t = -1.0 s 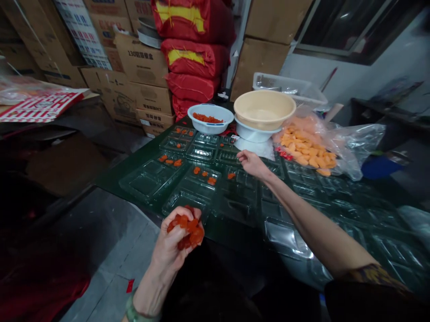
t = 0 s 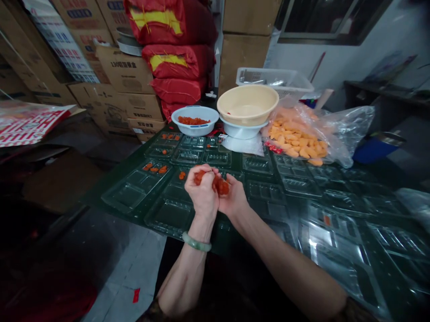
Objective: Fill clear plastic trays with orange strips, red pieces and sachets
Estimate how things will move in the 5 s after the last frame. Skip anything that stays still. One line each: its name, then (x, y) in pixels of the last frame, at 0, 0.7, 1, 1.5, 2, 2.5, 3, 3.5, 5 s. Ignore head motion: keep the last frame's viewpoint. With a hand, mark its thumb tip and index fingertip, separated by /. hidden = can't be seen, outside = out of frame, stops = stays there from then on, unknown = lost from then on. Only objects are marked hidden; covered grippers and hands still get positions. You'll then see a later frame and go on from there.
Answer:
handful of red food pieces: (212, 182) (190, 205) (186, 208) (181, 206) (182, 205) (178, 204) (162, 195) (156, 195) (159, 197)
left hand: (215, 172)/(208, 172) (196, 194)/(189, 192) (194, 198)/(187, 196) (190, 197)/(184, 196) (190, 196)/(183, 195) (184, 193)/(179, 192) (169, 184)/(165, 186) (165, 183)/(161, 186) (166, 186)/(162, 189)
right hand: (225, 176)/(220, 174) (238, 164)/(240, 172) (230, 171)/(231, 175) (233, 172)/(236, 174) (233, 173)/(235, 176) (230, 152)/(227, 155) (211, 131)/(212, 136) unknown

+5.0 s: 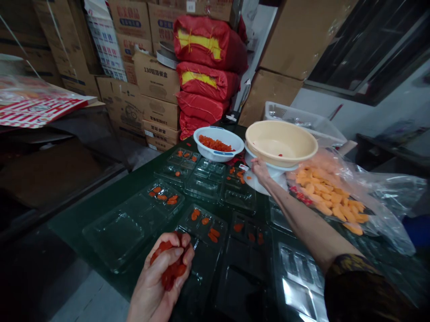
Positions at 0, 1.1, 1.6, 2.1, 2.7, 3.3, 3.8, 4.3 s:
handful of red food pieces: (170, 267) (149, 264) (144, 262) (143, 266) (146, 258) (160, 263) (123, 253) (126, 252)
left hand: (184, 248)/(175, 247) (163, 245)/(156, 246) (157, 245)/(150, 246) (156, 247)/(150, 248) (161, 237)/(153, 240) (185, 234)/(182, 236) (133, 238)/(136, 227) (151, 238)/(147, 231)
right hand: (250, 162)/(247, 165) (238, 172)/(238, 171) (214, 155)/(213, 158) (215, 154)/(214, 155) (211, 170)/(208, 170) (171, 230)/(167, 234) unknown

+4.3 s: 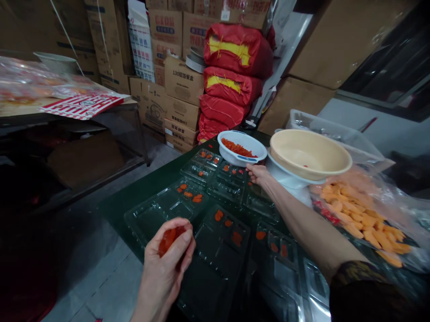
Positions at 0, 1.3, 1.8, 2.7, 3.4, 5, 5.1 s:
handful of red food pieces: (171, 240) (257, 276) (259, 273) (272, 285) (278, 290) hidden outside
left hand: (192, 231)/(185, 223) (266, 254)/(257, 241) (269, 254)/(263, 244) (278, 262)/(274, 254) (283, 263)/(280, 259) outside outside

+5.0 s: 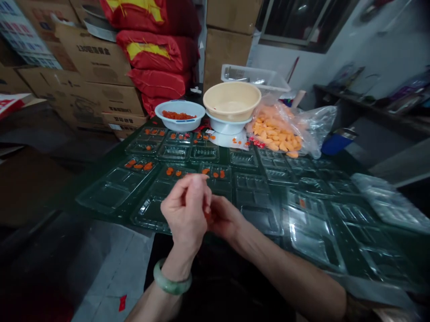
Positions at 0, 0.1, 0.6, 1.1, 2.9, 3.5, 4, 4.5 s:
handful of red food pieces: (208, 215) (195, 204) (194, 205) (194, 206) hidden (241, 176) (240, 180) (241, 181)
left hand: (197, 180)/(204, 181) (189, 174)/(197, 177) (189, 175)/(195, 181) (187, 177)/(194, 184) (281, 174)/(289, 170) (245, 163)/(246, 171) (243, 167)/(246, 167) (245, 169)/(248, 170)
right hand: (201, 195)/(206, 201) (222, 184)/(221, 185) (252, 156)/(248, 161) (257, 158)/(256, 158) (263, 184)/(266, 187) (266, 138)/(269, 140) (274, 140)/(275, 135) (265, 147)/(262, 149)

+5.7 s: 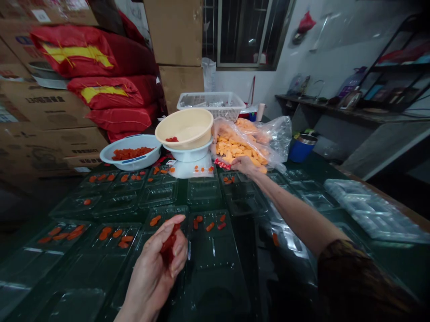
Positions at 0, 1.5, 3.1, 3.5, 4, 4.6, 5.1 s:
handful of red food pieces: (169, 245) (203, 217) (256, 174) (262, 176) (281, 185) (316, 202) (334, 230)
left hand: (175, 224)/(184, 218) (217, 205)/(219, 198) (260, 172)/(260, 171) (268, 169)/(265, 173) (279, 168)/(278, 169) (323, 209)/(327, 212) (336, 238)/(344, 235)
right hand: (230, 163)/(232, 164) (236, 191)/(234, 187) (267, 179)/(265, 179) (275, 170)/(271, 167) (282, 167)/(279, 165) (333, 205)/(325, 203) outside

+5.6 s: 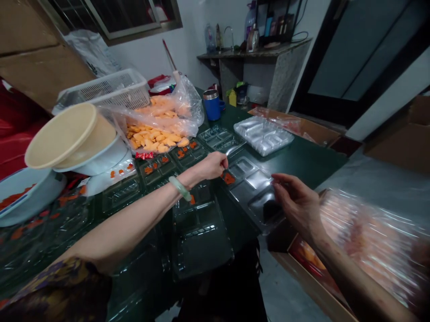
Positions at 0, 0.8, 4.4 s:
left hand: (221, 173)/(227, 172) (224, 175)/(227, 178) (82, 162)/(88, 159)
right hand: (275, 185)/(272, 179) (229, 180)/(230, 181) (183, 154)/(180, 165)

